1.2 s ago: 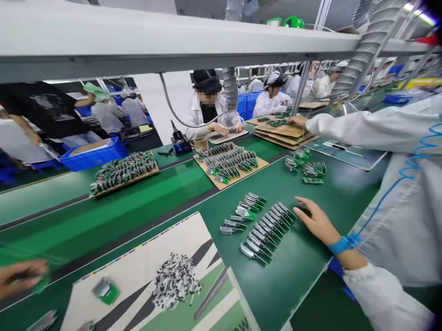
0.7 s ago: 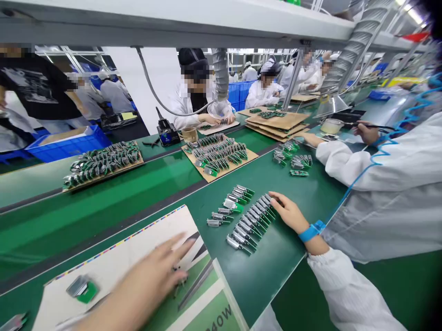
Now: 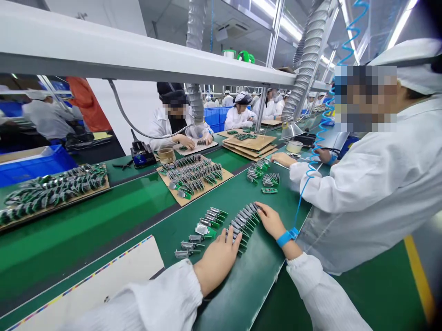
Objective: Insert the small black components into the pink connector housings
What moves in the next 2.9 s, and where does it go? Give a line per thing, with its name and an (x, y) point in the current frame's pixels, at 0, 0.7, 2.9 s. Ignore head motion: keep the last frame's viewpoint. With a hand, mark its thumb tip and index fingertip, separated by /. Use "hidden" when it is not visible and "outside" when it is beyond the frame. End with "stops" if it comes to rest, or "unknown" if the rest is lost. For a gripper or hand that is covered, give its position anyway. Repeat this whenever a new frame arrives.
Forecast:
long row of green circuit boards with metal housings: (242, 225) (276, 196) (276, 197)
short row of green circuit boards with metal housings: (203, 231) (203, 231) (234, 194)
left hand: (225, 247)/(239, 235) (271, 211)/(273, 202) (214, 211)/(221, 200)
right hand: (254, 208)/(254, 204) (281, 187)/(284, 185) (237, 187)/(240, 182)

